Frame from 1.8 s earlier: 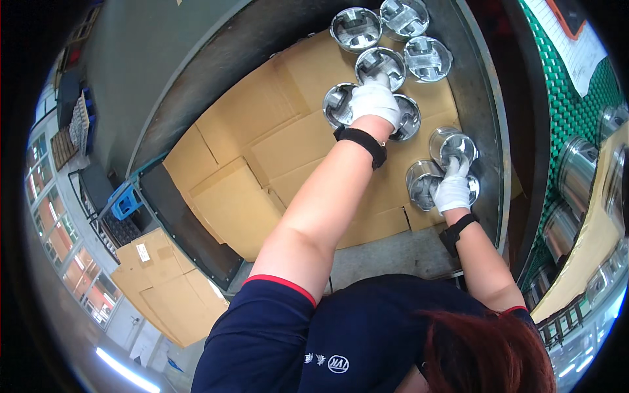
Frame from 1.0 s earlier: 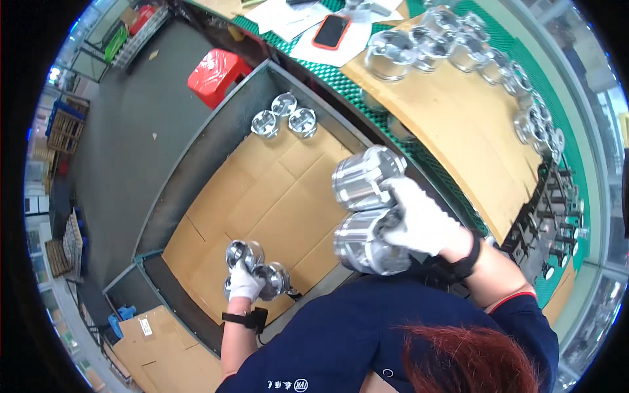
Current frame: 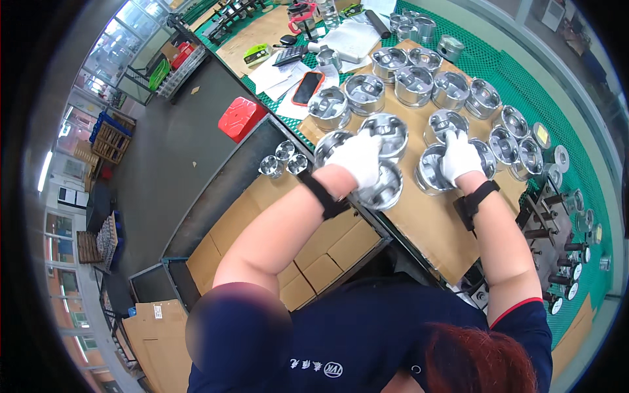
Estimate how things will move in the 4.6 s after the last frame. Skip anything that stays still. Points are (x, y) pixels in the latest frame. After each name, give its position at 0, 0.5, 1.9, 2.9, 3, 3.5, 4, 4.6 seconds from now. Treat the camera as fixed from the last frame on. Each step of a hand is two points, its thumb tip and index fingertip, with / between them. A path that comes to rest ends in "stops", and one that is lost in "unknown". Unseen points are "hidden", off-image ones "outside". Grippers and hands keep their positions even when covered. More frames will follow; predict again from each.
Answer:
bunch of three metal pistons: (367, 157) (384, 139) (384, 139) (384, 139) (384, 139) (384, 139) (384, 139) hidden
bunch of three metal pistons: (453, 153) (455, 153) (497, 203) (454, 151) (454, 151) (454, 151) (454, 151) hidden
bunch of three metal pistons: (284, 161) (284, 161) (283, 168) (321, 259) (350, 259) (458, 217) (463, 222) (463, 222)
left hand: (374, 169)/(374, 145) (325, 177)/(325, 164) (285, 173)/(285, 159) (325, 270)/(324, 248) (352, 271)/(355, 248) (465, 227)/(467, 212) (398, 249)/(400, 224) (270, 296)/(266, 295)
right hand: (445, 156)/(449, 136) (453, 161)/(449, 134) (498, 180)/(509, 158) (437, 262)/(455, 215) (449, 329)/(452, 288) (495, 366)/(503, 345) (467, 339)/(467, 321) (364, 280)/(381, 256)

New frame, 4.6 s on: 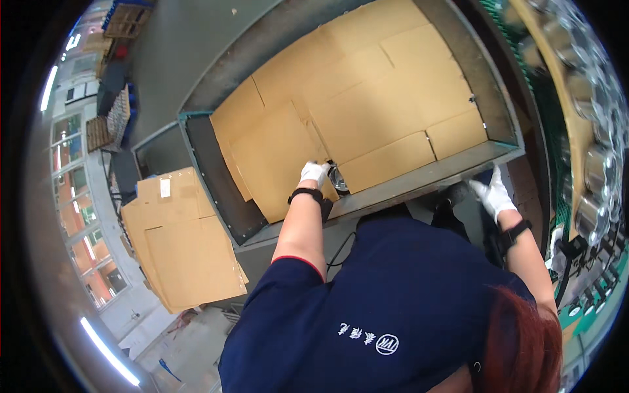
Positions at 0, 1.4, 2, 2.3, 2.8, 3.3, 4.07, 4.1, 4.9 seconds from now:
large creased cardboard sheet: (383, 98) (274, 97) stops
flat taped cardboard sheet: hidden (381, 56) (381, 54) (321, 66) (242, 159) stops
metal piston: (593, 215) (593, 215) (593, 215) (593, 215) (593, 215) (593, 215) (584, 252) (588, 263) (583, 298)
left hand: (325, 166)/(315, 163) (325, 121)/(312, 110) (376, 79)/(369, 91) (287, 99)/(289, 107) (241, 191)/(226, 183) (553, 236)/(575, 217) (592, 257)/(588, 247) (597, 264)/(590, 255) (575, 299)/(591, 297)
right hand: (471, 184)/(492, 162) (463, 166)/(494, 160) (456, 168)/(488, 161) (454, 165)/(480, 158) (476, 220)/(486, 207) (510, 300)/(518, 292) (542, 316)/(556, 303) (544, 314)/(561, 298) (573, 297)/(598, 294)

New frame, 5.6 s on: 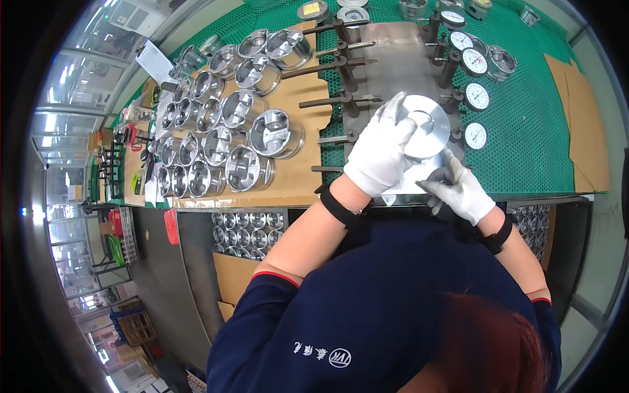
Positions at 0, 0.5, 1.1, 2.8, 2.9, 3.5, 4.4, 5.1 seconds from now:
metal piston: (421, 129) (419, 126) (529, 129) (522, 67) (522, 67) (522, 67) (522, 67) hidden
metal piston: (248, 170) (248, 170) (248, 170) (412, 148) (412, 148) (417, 132) (428, 144) hidden
left hand: (416, 154)/(417, 123) (417, 155)/(416, 121) (433, 143)/(405, 77) (395, 179)/(391, 128) (398, 178)/(398, 128) (414, 159)/(416, 126) (423, 160)/(415, 123) (296, 153)/(261, 140)
right hand: (426, 186)/(441, 147) (426, 185)/(443, 146) (541, 128)/(530, 119) (413, 176)/(414, 108) (412, 174)/(415, 108) (432, 186)/(441, 151) (439, 182)/(448, 135) (544, 90)/(540, 89)

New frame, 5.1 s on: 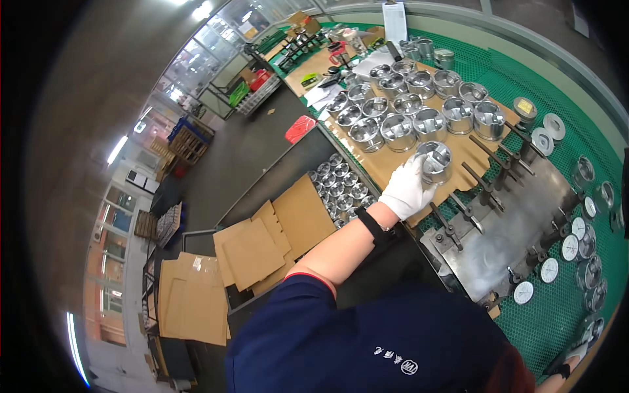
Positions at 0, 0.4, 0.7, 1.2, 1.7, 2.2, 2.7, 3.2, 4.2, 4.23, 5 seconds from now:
metal piston: (432, 162) (432, 156) (430, 161) (440, 200) (480, 252) (491, 260) (505, 252) (503, 252) (576, 349) (577, 348) (581, 341)
metal piston: (398, 132) (398, 132) (398, 132) (398, 132) (398, 132) (398, 132) (398, 132) (398, 132) (398, 132) (398, 132) (417, 181)
left hand: (434, 184)/(425, 156) (438, 180)/(438, 164) (444, 178)/(437, 171) (441, 181)/(443, 187) (462, 245)/(493, 222) (470, 266)/(490, 249) (486, 262)/(504, 244) (486, 262)/(502, 243) (425, 181)/(420, 158) (424, 180)/(417, 155) (421, 160)/(418, 166)

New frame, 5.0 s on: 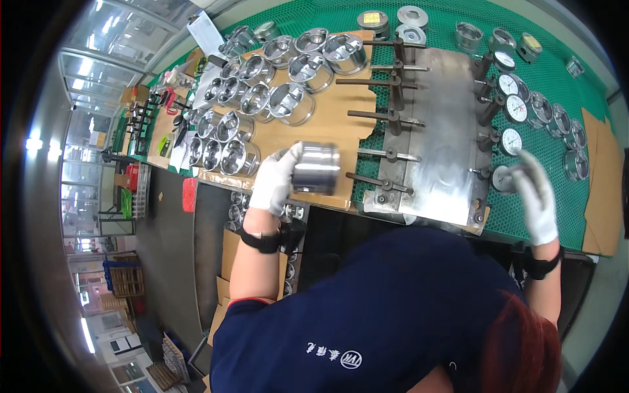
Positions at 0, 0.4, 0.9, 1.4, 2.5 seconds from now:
metal piston: (314, 168) (433, 187) (447, 174) (452, 158) (568, 177)
left hand: (302, 145)/(304, 152) (397, 188)/(398, 158) (434, 197)/(444, 164) (443, 183)/(451, 151) (314, 92)/(298, 78)
right hand: (518, 179)/(515, 152) (426, 214)/(445, 151) (450, 214)/(467, 181) (453, 209)/(469, 179) (575, 183)/(569, 180)

